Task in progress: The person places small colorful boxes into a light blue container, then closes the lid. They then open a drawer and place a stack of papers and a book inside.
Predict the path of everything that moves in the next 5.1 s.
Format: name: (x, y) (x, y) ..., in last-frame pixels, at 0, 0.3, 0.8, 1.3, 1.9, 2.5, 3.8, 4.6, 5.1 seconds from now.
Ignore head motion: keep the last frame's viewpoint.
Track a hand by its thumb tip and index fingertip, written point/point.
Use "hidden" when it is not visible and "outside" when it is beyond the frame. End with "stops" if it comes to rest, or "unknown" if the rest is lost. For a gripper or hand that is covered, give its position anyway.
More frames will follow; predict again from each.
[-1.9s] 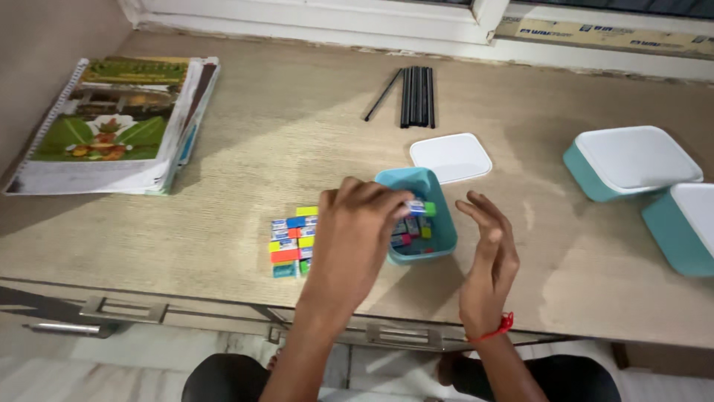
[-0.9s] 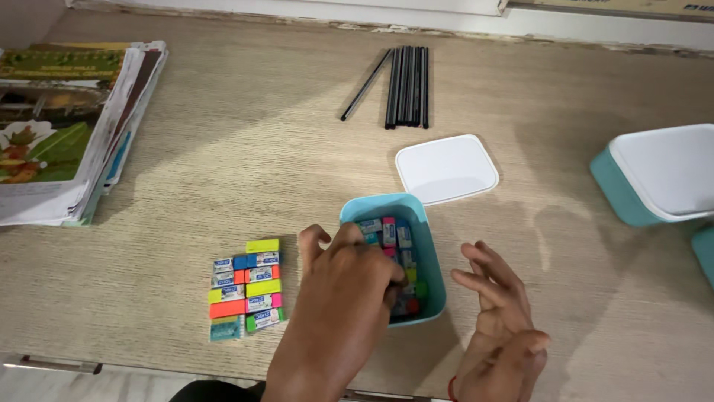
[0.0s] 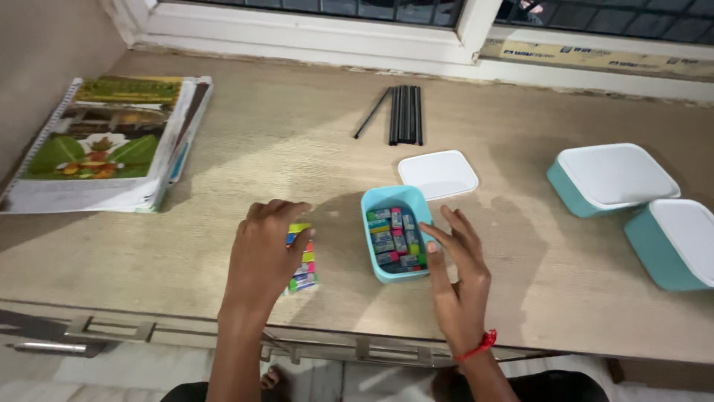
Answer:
neon yellow eraser: (299, 228) (299, 228) (301, 224) (384, 221) hidden hidden (410, 246) stops
blue eraser in a printed sleeve: (271, 239) (271, 239) (271, 239) (271, 239) (271, 239) (271, 239) (263, 242) (266, 220) (383, 226)
left hand: (311, 232)/(310, 209) (290, 233)/(295, 224) (294, 230)/(294, 220) (388, 233)/(382, 222) (405, 246)/(413, 237) (398, 239)/(404, 241) (242, 252)/(264, 233) (258, 234)/(262, 214) (379, 238)/(388, 219)
right hand: (429, 244)/(424, 227) (429, 244)/(425, 229) (423, 249)/(419, 230) (444, 248)/(428, 232) (463, 239)/(433, 229) (422, 251)/(414, 226) (316, 250)/(297, 236) (314, 244)/(303, 222) (460, 238)/(467, 213)

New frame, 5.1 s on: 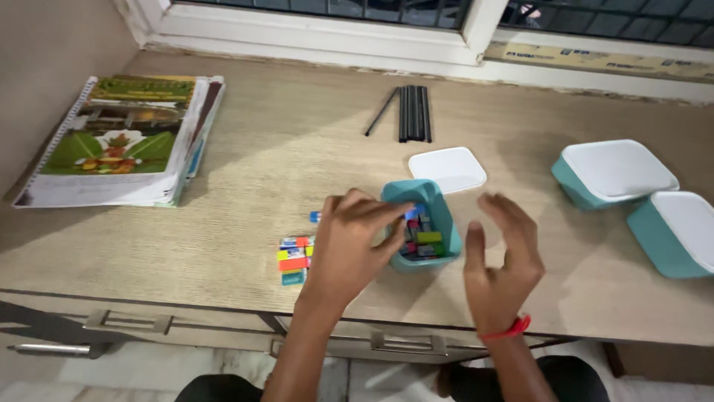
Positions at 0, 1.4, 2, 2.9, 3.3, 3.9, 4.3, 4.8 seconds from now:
blue eraser in a printed sleeve: (406, 213) (422, 220) (424, 225) stops
blue eraser in a printed sleeve: (317, 217) (317, 217) (317, 217) (317, 217) (317, 217) (323, 216) (327, 215) (385, 194)
left hand: (402, 225)/(410, 208) (409, 228)/(421, 219) (411, 229)/(425, 215) (413, 228)/(423, 221) (418, 230)/(423, 223) (370, 207)/(377, 188) (322, 225)/(327, 211) (386, 202)/(385, 187)
right hand: (478, 224)/(485, 201) (508, 221)/(475, 201) (510, 222)/(475, 203) (513, 223)/(473, 205) (512, 224)/(472, 207) (484, 223)/(469, 207) (431, 246)/(423, 217) (484, 231)/(469, 205)

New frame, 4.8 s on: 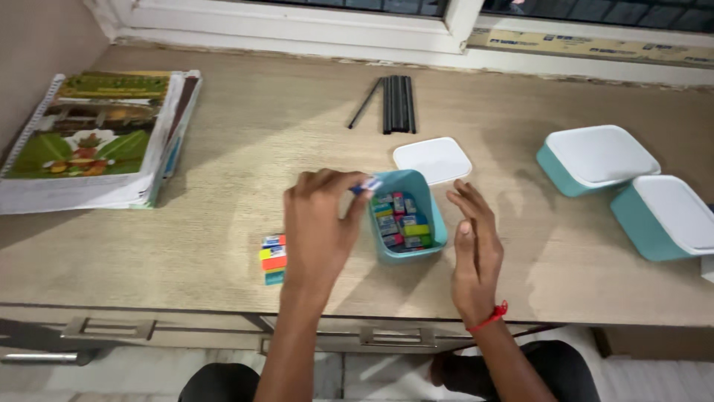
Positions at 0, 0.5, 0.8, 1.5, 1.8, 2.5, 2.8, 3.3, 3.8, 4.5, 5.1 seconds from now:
blue eraser in a printed sleeve: (366, 186) (407, 205) (409, 204) stops
orange eraser in a printed sleeve: (274, 240) (274, 240) (274, 240) (274, 240) (275, 239) (277, 237) (273, 226) (304, 194) (396, 202) (383, 210) (384, 211)
left hand: (367, 195)/(365, 179) (398, 207)/(403, 199) (405, 211)/(405, 200) (382, 189)/(387, 187) (287, 228)/(298, 213) (261, 239)/(268, 233) (260, 232)/(268, 219) (298, 205)/(299, 192) (389, 208)/(389, 201) (377, 218)/(377, 208) (383, 216)/(380, 199)
right hand: (466, 221)/(451, 194) (473, 218)/(451, 196) (476, 215)/(451, 194) (471, 219)/(454, 198) (454, 221)/(445, 201) (452, 222)/(438, 204) stops

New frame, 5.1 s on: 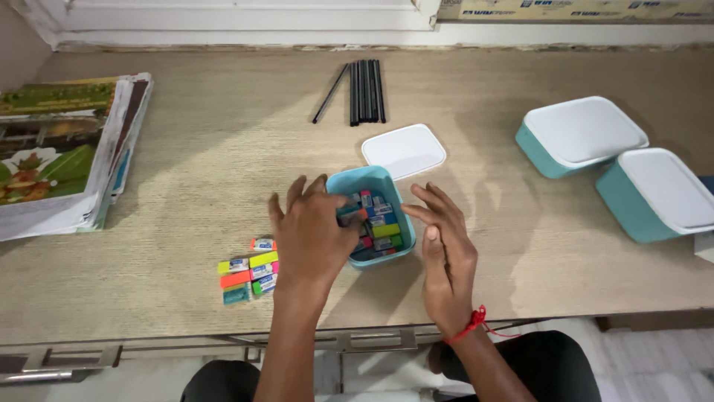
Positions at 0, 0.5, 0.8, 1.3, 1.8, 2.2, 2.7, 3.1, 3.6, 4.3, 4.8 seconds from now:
orange eraser in a printed sleeve: (263, 245) (263, 245) (272, 245) (284, 243) (284, 220) (368, 227) (362, 200) (359, 206) (357, 208) (349, 217) (349, 217)
yellow eraser in a printed sleeve: (233, 266) (233, 266) (233, 266) (233, 266) (233, 266) (233, 266) (233, 266) (233, 266) (233, 266) (234, 254) (233, 241)
left hand: (354, 221)/(350, 203) (271, 240)/(262, 224) (269, 243)/(266, 238) (288, 241)/(280, 238) (301, 225)/(290, 187) (378, 238)/(349, 156) (262, 229)/(251, 195) (204, 264)/(216, 241) (219, 268)/(226, 254) (228, 257)/(233, 251) (238, 245)/(229, 235)
right hand: (432, 225)/(406, 207) (428, 227)/(407, 208) (428, 228)/(406, 209) (421, 231)/(404, 212) (406, 242)/(402, 222) (388, 235)/(383, 202) (371, 204)/(359, 190) (369, 202)/(356, 193) (368, 199)/(355, 192) (276, 273)/(260, 248) (265, 268)/(243, 240)

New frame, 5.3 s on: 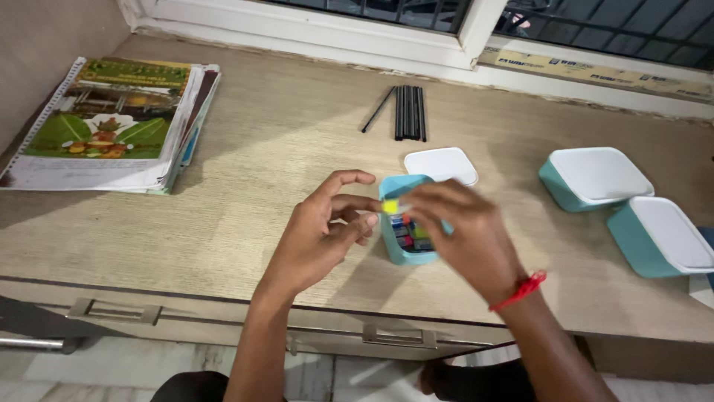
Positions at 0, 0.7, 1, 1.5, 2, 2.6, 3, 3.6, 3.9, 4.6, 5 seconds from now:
neon yellow eraser: (316, 244) (316, 244) (316, 244) (318, 240) (322, 241) (413, 221) (430, 221) (399, 224) stops
left hand: (376, 220)/(373, 183) (326, 210)/(323, 197) (313, 214)/(311, 203) (312, 243)/(312, 241) (318, 243)/(317, 238) (405, 228)/(388, 214) (418, 216)/(410, 197) (367, 189)/(357, 180) (356, 199)/(348, 191) (306, 272)/(309, 249) (291, 290)/(294, 247)
right hand: (414, 211)/(405, 199) (402, 199)/(397, 195) (417, 203)/(397, 200) (418, 215)/(390, 196) (427, 217)/(426, 194) (419, 244)/(416, 215) (436, 235)/(435, 214) (411, 235)/(403, 224) (408, 235)/(399, 224) (416, 232)/(396, 231) (418, 243)/(413, 222)

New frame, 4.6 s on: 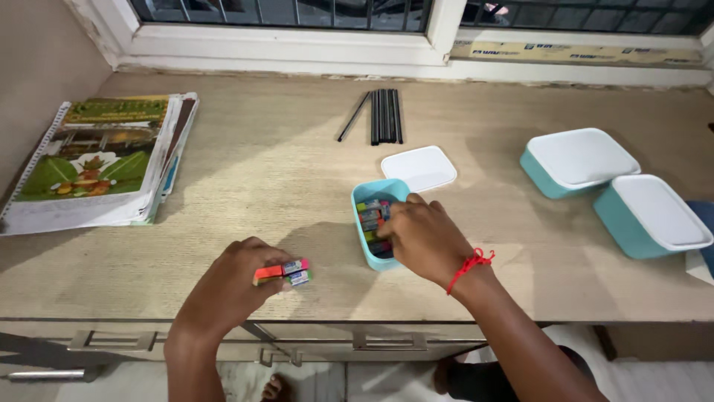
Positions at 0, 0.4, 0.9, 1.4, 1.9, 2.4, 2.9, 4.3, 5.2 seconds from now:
teal eraser in clear wrap: hidden (268, 287) (270, 289) (364, 259) (410, 198) (400, 202) (401, 205) (392, 201) (392, 201)
bright orange eraser: (268, 272) (268, 272) (268, 272) (268, 272) hidden hidden hidden (302, 260) (379, 234)
left hand: (291, 284)/(294, 261) (277, 303)/(278, 260) (281, 304)/(277, 279) (377, 275)/(366, 244) (358, 236)/(351, 196) (334, 238)/(330, 202) (333, 245)/(332, 208) (312, 273)/(317, 253) (319, 252)/(319, 222)
right hand: (400, 235)/(381, 235) (396, 247)/(387, 227) (368, 295)/(362, 280) (382, 277)/(383, 243) (412, 204)/(411, 188) (412, 208)/(401, 201) (422, 215)/(404, 213) (347, 273)/(340, 251) (397, 247)/(389, 229)

